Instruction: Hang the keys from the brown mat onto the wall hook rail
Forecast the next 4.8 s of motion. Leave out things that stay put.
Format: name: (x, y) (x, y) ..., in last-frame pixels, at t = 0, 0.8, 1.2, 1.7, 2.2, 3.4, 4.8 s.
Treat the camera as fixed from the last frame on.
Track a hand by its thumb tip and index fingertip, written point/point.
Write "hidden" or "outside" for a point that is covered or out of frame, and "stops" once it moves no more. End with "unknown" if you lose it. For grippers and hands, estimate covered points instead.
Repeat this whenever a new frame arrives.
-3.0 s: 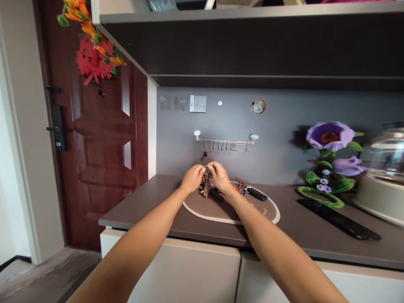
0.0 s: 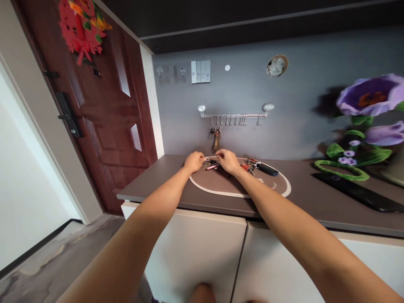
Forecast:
small silver key set: (207, 162) (207, 162) (208, 157) (209, 152) (209, 151) (217, 149) (222, 132)
left hand: (205, 158)/(204, 159) (203, 157)/(202, 161) (203, 150)/(203, 156) (204, 145)/(205, 150) (202, 144)/(203, 150) (211, 153)/(210, 160) (206, 152)/(207, 157)
right hand: (219, 156)/(215, 155) (216, 159)/(212, 159) (216, 159)/(212, 159) (211, 160)/(211, 156) (216, 153)/(215, 154) (221, 142)/(222, 146) (224, 125)/(223, 129)

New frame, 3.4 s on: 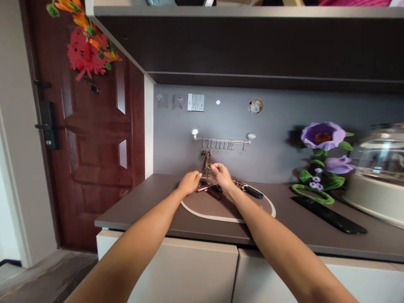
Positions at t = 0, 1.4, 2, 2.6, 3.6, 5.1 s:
small silver key set: (208, 171) (212, 154) stops
silver keys with round head: hidden (199, 185) (199, 185) (199, 185) (197, 185) (202, 176)
left hand: (201, 174)/(200, 181) (196, 173)/(197, 177) (194, 173)/(196, 176) (194, 176)/(196, 178) (192, 182)/(192, 184) (196, 170)/(197, 171)
right hand: (211, 164)/(212, 168) (214, 148)/(212, 151) (217, 152)/(215, 152) (207, 172)/(205, 173) (203, 181)/(201, 183) (207, 174)/(205, 175)

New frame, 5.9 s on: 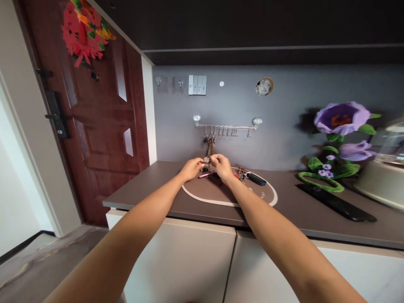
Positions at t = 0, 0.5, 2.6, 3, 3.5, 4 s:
silver keys with round head: (206, 162) (208, 161) (219, 142) stops
right hand: (212, 157)/(211, 160) (213, 156)/(212, 158) (223, 136)/(221, 138) (221, 139)/(221, 138) (221, 146)/(220, 142) (208, 162)/(207, 162)

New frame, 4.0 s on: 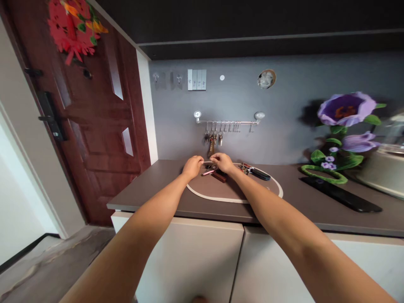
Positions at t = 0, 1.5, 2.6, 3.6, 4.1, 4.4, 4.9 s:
black-headed key set: (208, 166) (209, 166) (215, 157) (227, 134) (226, 136) stops
right hand: (211, 159)/(210, 159) (211, 164)/(210, 165) (216, 152)/(217, 154) (230, 130)/(227, 131) (228, 133)/(226, 133) (229, 135)/(226, 136) (224, 137)/(223, 135)

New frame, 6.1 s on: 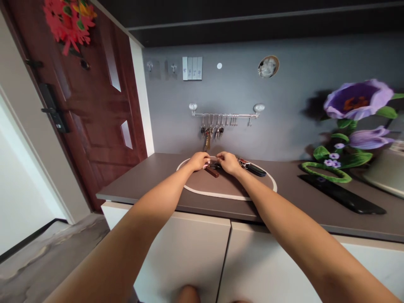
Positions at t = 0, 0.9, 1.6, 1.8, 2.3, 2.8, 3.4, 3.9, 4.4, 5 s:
keys with pink loop: (206, 165) (206, 163) (214, 164) (217, 160) (226, 148) (230, 137) (228, 135) (228, 138) stops
left hand: (209, 159)/(211, 160) (206, 148)/(207, 150) (211, 146)/(211, 147) (213, 146)/(212, 146) (211, 148)/(213, 150) (209, 149)/(211, 154) (210, 150)/(212, 154) (210, 151)/(212, 155) (212, 152)/(213, 157) (215, 159)/(218, 160)
right hand: (219, 159)/(216, 157) (216, 158)/(213, 157) (213, 150)/(212, 153) (215, 148)/(215, 151) (228, 141)/(228, 144) (235, 126)/(233, 128) (232, 125)/(230, 126) (231, 128)/(229, 130) (230, 132)/(228, 131) (229, 144)/(229, 139)

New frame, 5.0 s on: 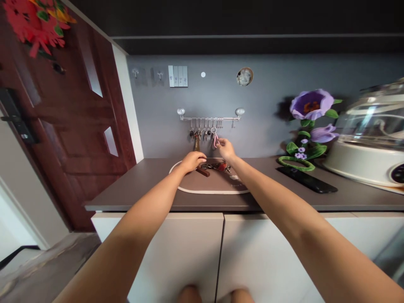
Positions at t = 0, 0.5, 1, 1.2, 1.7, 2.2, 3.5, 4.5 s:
keys with brown leather fob: (204, 171) (204, 171) (204, 169) (203, 168) (202, 165) (203, 163) (210, 159) (219, 139)
left hand: (205, 160)/(208, 160) (205, 166)/(206, 167) unknown
right hand: (217, 145)/(216, 140) (213, 159)/(210, 157) (212, 160)/(209, 159) (211, 160)/(208, 159) (209, 157)/(206, 153) (208, 154)/(207, 154) (219, 142)/(218, 146) (223, 124)/(221, 127)

